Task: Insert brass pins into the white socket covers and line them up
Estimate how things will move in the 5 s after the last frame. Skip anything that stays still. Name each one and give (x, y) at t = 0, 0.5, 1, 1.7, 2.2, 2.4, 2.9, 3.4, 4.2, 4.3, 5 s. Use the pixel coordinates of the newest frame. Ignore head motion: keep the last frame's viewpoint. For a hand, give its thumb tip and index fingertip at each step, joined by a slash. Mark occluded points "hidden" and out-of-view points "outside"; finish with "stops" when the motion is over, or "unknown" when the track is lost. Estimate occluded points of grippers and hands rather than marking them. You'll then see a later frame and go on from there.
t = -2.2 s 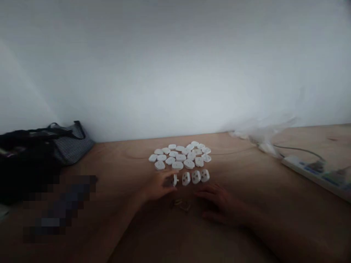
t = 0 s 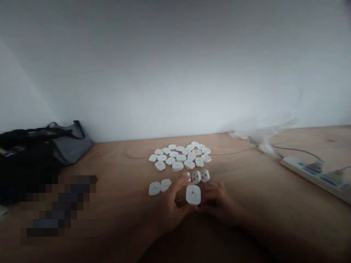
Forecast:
white socket cover: (193, 194) (175, 182) stops
white socket cover: (187, 178) (187, 178) (187, 178) (186, 178) (203, 196) (200, 197) (199, 199) (200, 200) (197, 175) (193, 175) (186, 182)
left hand: (196, 207)/(189, 179) (176, 191)/(177, 177) (178, 192)/(179, 174) (172, 217)/(178, 213) (181, 220)/(187, 214) (177, 211)/(181, 212) (176, 212)/(180, 214) (176, 213)/(180, 215) (192, 237)/(202, 213) (193, 236)/(202, 211) (173, 201)/(175, 185)
right hand: (198, 211)/(200, 209) (203, 204)/(200, 201) (202, 199)/(199, 193) (188, 186)/(184, 172) (205, 207)/(200, 190) (199, 209)/(193, 188) (199, 214)/(195, 193) (201, 216)/(209, 206) (198, 181)/(198, 173) (194, 181)/(193, 172) (195, 186)/(191, 173)

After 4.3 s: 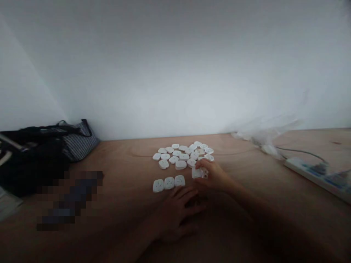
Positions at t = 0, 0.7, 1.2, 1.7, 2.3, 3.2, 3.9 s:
white socket cover: (197, 172) (191, 179) stops
white socket cover: hidden (199, 176) (211, 187) (205, 194) (208, 192) (200, 197) (203, 178)
left hand: (197, 231)/(206, 207) (177, 197)/(179, 183) (195, 224)/(203, 209) (187, 211)/(194, 205) (187, 210)/(193, 205) (190, 195)/(190, 198) (183, 200)/(183, 193)
right hand: (198, 179)/(197, 170) (199, 184)/(195, 171) (214, 196)/(206, 181) (211, 206)/(201, 184) (212, 205)/(205, 185) (204, 208)/(196, 191) (204, 186)/(202, 169)

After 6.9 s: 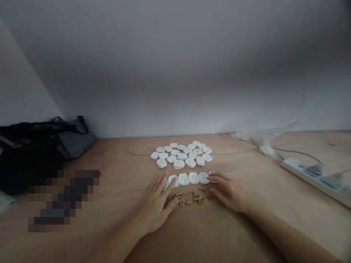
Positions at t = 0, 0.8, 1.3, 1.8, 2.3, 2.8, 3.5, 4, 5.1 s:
white socket cover: (158, 183) (158, 183) (162, 183) (187, 197) (192, 196) stops
brass pin: hidden hidden hidden hidden hidden hidden (182, 194) (187, 199) hidden
left hand: (176, 198)/(176, 178) (177, 213)/(183, 193) (163, 188)/(162, 172) (192, 213)/(186, 182) (180, 213)/(176, 201) (174, 199)/(173, 204) (180, 195)/(185, 194) (188, 200)/(189, 198) (189, 214)/(191, 196)
right hand: (213, 189)/(206, 179) (207, 225)/(193, 197) (204, 211)/(195, 192) (188, 216)/(183, 188) (193, 211)/(190, 192) (196, 210)/(192, 192) (195, 210)/(190, 192) (194, 211)/(190, 193) (191, 215)/(189, 193)

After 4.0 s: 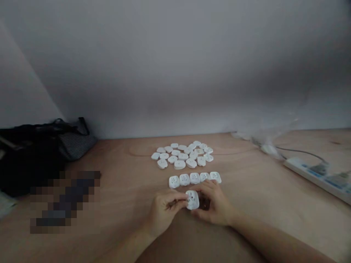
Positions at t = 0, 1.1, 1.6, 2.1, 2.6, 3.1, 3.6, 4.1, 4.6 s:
brass pin: hidden hidden hidden (171, 201) (188, 196) (189, 198) hidden hidden hidden
left hand: (188, 202)/(189, 200) (190, 216)/(191, 197) (191, 216)/(186, 189) (170, 200)/(169, 203) (183, 198)/(186, 202) (186, 199)/(187, 201) (196, 221)/(189, 190) (196, 220)/(194, 193) (193, 217)/(190, 194)
right hand: (194, 212)/(190, 194) (192, 217)/(189, 195) (191, 220)/(187, 194) (193, 217)/(190, 195) (193, 219)/(189, 197) (192, 222)/(188, 198) (192, 220)/(188, 193) (196, 230)/(190, 192) (211, 204)/(208, 201)

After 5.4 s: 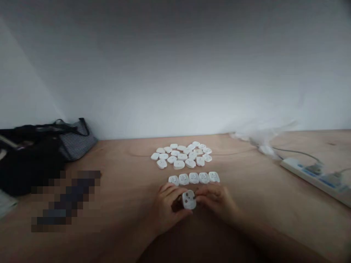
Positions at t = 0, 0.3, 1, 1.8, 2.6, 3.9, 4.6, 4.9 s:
white socket cover: (189, 199) (189, 200) (190, 201) (178, 189) (163, 183) stops
white socket cover: (173, 180) (173, 180) (173, 180) (173, 180) (173, 180) (192, 199) stops
brass pin: hidden hidden hidden hidden hidden (179, 193) (186, 198) (187, 200)
left hand: (193, 213)/(190, 194) (194, 214)/(190, 194) (195, 214)/(191, 194) (180, 199)/(180, 182) (165, 191)/(166, 179) (177, 193)/(180, 195) (184, 198)/(185, 202) (187, 200)/(187, 200)
right hand: (196, 197)/(195, 198) (194, 199)/(195, 202) (193, 223)/(187, 191) (194, 205)/(190, 188) (174, 191)/(173, 178) (195, 213)/(192, 194) (195, 209)/(190, 192) (192, 212)/(188, 193)

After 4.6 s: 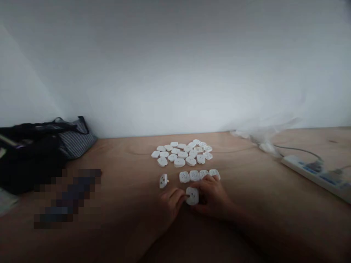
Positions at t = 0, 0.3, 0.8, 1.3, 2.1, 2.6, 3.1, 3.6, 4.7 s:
brass pin: hidden hidden hidden (177, 196) (188, 194) (189, 195) hidden hidden hidden
left hand: (185, 196)/(185, 199) (188, 197)/(188, 197) (177, 204)/(179, 203) (174, 193)/(174, 198) (187, 196)/(190, 197) (188, 197)/(192, 194) (192, 210)/(193, 189) (194, 215)/(193, 192) (193, 213)/(190, 192)
right hand: (195, 207)/(191, 190) (192, 209)/(189, 190) (197, 201)/(196, 183) (196, 206)/(193, 187) (193, 217)/(188, 193) (192, 217)/(188, 193) (194, 211)/(192, 177) (196, 223)/(191, 182) (197, 194)/(199, 198)

